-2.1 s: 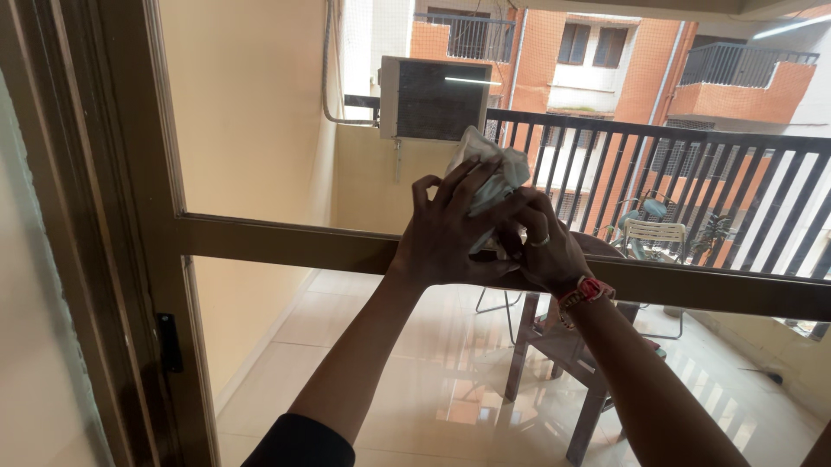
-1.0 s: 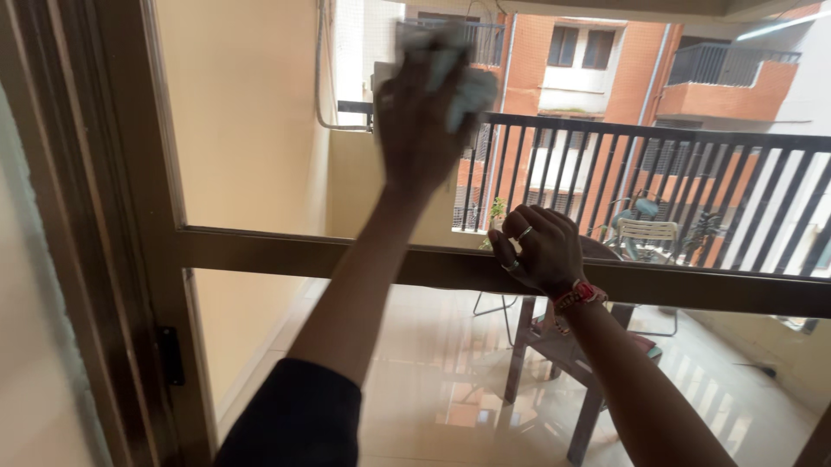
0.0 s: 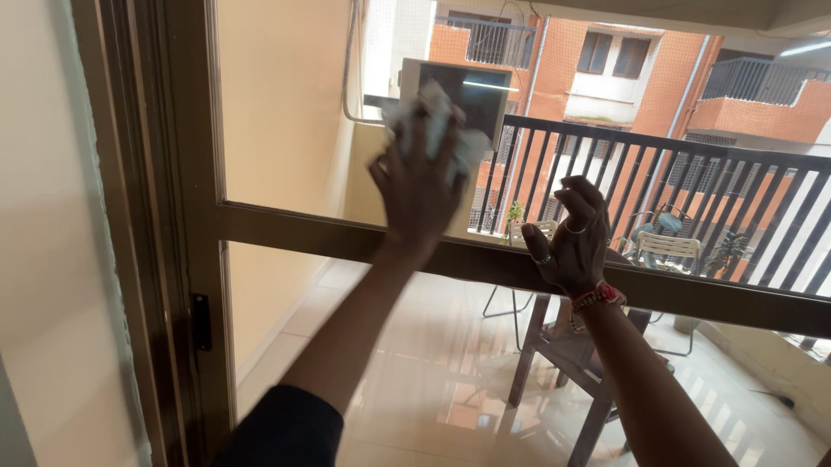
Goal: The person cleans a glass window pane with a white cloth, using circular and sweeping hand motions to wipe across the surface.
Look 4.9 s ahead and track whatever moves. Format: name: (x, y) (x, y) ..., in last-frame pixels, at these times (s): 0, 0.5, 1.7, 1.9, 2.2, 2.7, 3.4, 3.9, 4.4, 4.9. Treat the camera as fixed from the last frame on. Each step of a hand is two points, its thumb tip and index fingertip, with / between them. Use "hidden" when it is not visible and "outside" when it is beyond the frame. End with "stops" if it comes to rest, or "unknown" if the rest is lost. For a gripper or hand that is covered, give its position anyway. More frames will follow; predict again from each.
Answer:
crumpled white cloth: (435, 132) (529, 182) (539, 174) (528, 180) (382, 156) (336, 178) (462, 204) (397, 185) (509, 197) (420, 116)
left hand: (462, 172)/(452, 116) (554, 231)/(558, 182) (549, 223)/(569, 191) (536, 214)/(566, 188) (402, 177)/(404, 151) (369, 178)/(348, 159) (472, 228)/(478, 205) (424, 176)/(420, 169) (527, 218)/(530, 191) (431, 92)/(416, 101)
right hand: (526, 223)/(560, 193) (549, 222)/(577, 186) (546, 231)/(575, 196) (546, 233)/(578, 198) (542, 233)/(576, 204) (526, 231)/(556, 205) (538, 229)/(555, 242) (527, 232)/(556, 247) (539, 225)/(558, 241) (540, 216)/(555, 236)

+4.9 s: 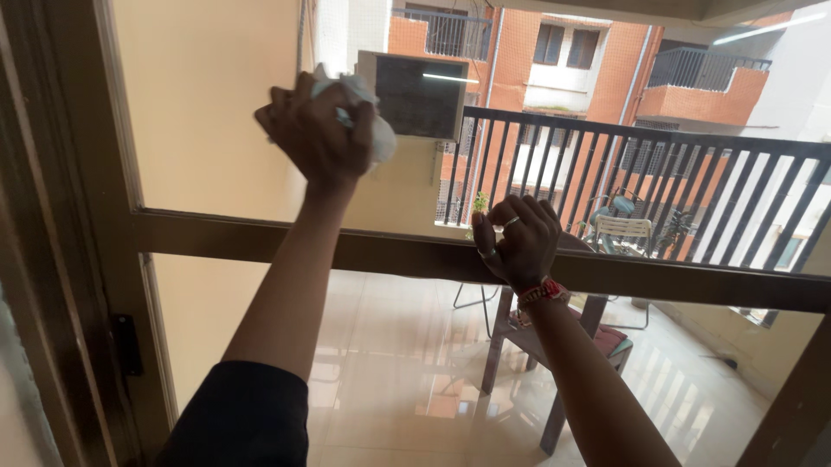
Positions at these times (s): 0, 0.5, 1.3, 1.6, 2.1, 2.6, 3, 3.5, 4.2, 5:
crumpled white cloth: (351, 114) (446, 206) (399, 157) (429, 142) (497, 181) (495, 177) (514, 186) (495, 202) (510, 183) (519, 173)
left hand: (359, 89)/(346, 98) (471, 205)/(458, 196) (420, 163)/(419, 151) (455, 127)/(435, 124) (508, 199)/(510, 180) (481, 158)/(495, 149) (502, 212)/(518, 178) (484, 212)/(498, 181) (397, 188)/(384, 183) (404, 191)/(382, 199)
right hand: (480, 212)/(496, 231) (483, 209)/(497, 216) (483, 203)/(495, 224) (485, 203)/(496, 222) (483, 212)/(515, 196) (475, 218)/(504, 171) (478, 206)/(516, 173) (475, 245)/(501, 174) (488, 192)/(511, 150) (480, 184)/(506, 153)

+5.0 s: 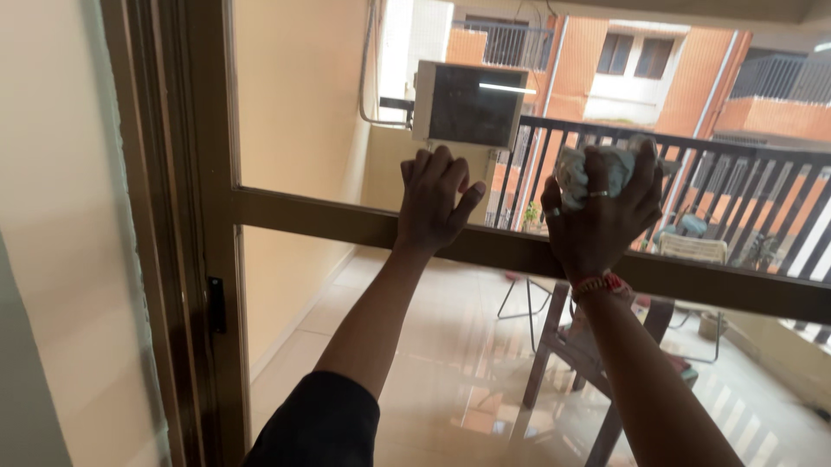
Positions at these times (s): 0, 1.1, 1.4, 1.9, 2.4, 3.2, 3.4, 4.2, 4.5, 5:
crumpled white cloth: (601, 174) (555, 185) (602, 178) (552, 187) (597, 187) (593, 190) (610, 183) (562, 196) (599, 192) (548, 201)
right hand: (557, 184)/(588, 153) (526, 205)/(541, 175) (592, 176)/(612, 154) (514, 211)/(538, 175) (569, 181)/(593, 174) (566, 190)/(585, 183) (586, 177)/(606, 179) (529, 198)/(562, 189) (576, 179)/(605, 178) (515, 217)/(535, 193)

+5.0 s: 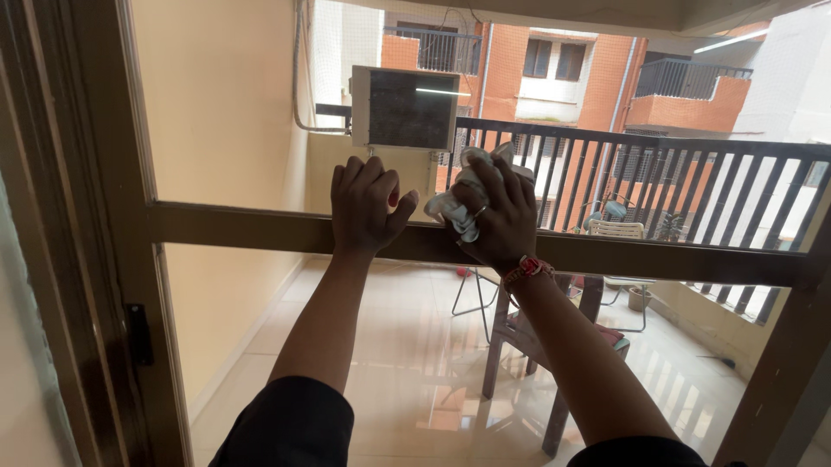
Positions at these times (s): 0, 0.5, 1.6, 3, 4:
right hand: (445, 213)/(460, 188) (445, 212)/(466, 176) (484, 203)/(481, 174) (475, 195)/(479, 174) (477, 192)/(481, 171)

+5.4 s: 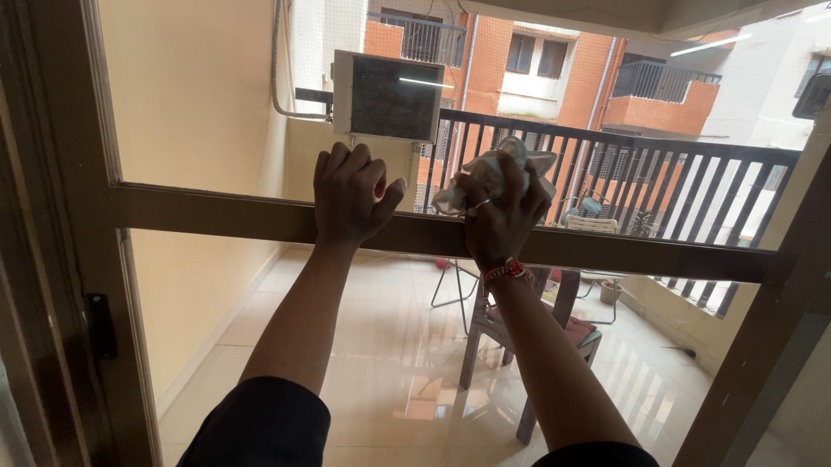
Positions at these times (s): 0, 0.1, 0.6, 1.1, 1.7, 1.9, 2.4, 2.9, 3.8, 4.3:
crumpled white cloth: (493, 176) (487, 179) (482, 183) (497, 176) (489, 180) (486, 182) (516, 183) (506, 184) (455, 197) (486, 198)
left hand: (403, 180)/(369, 197) (403, 180)/(369, 196) (391, 176)/(371, 196) (384, 176)/(373, 194) (383, 176)/(370, 194) (383, 175)/(370, 195) (384, 174)/(371, 193) (381, 175)/(368, 196) stops
right hand: (456, 190)/(463, 177) (454, 191)/(459, 179) (441, 199)/(470, 191) (471, 182)/(520, 154) (463, 191)/(500, 154) (456, 191)/(510, 154) (499, 180)/(537, 159) (490, 182)/(517, 159) (416, 237)/(443, 187) (453, 212)/(467, 203)

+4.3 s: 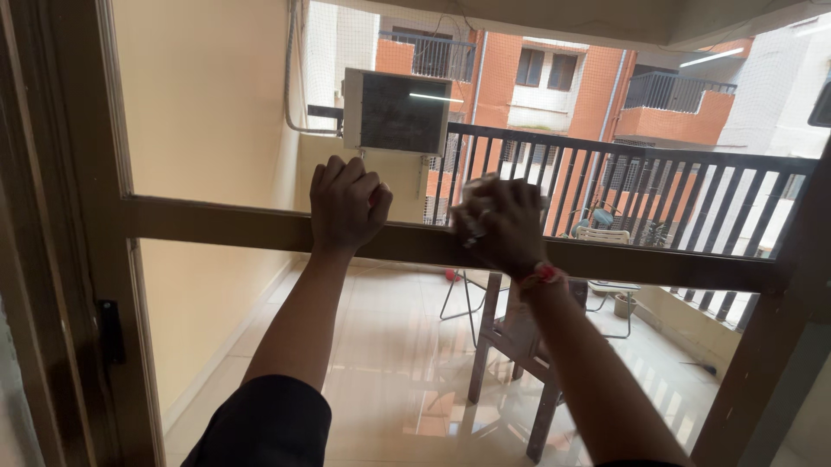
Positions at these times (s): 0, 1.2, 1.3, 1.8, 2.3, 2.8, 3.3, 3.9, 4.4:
crumpled white cloth: (486, 208) (458, 213) (466, 217) (585, 237) (621, 201) (675, 55) (601, 90) (584, 98) (692, 32)
left hand: (379, 184)/(367, 200) (379, 187)/(366, 203) (379, 187)/(367, 202) (377, 186)/(365, 201) (394, 176)/(374, 189) (580, 80)/(542, 89) (530, 50)/(507, 66) (524, 31)/(503, 46) (525, 34)/(503, 49)
right hand: (454, 221)/(468, 213) (443, 203)/(455, 207) (452, 213)/(465, 215) (567, 233)/(580, 230) (604, 186)/(620, 193) (661, 47)/(676, 41) (563, 106)/(586, 79) (551, 128)/(575, 76) (664, 21)/outside

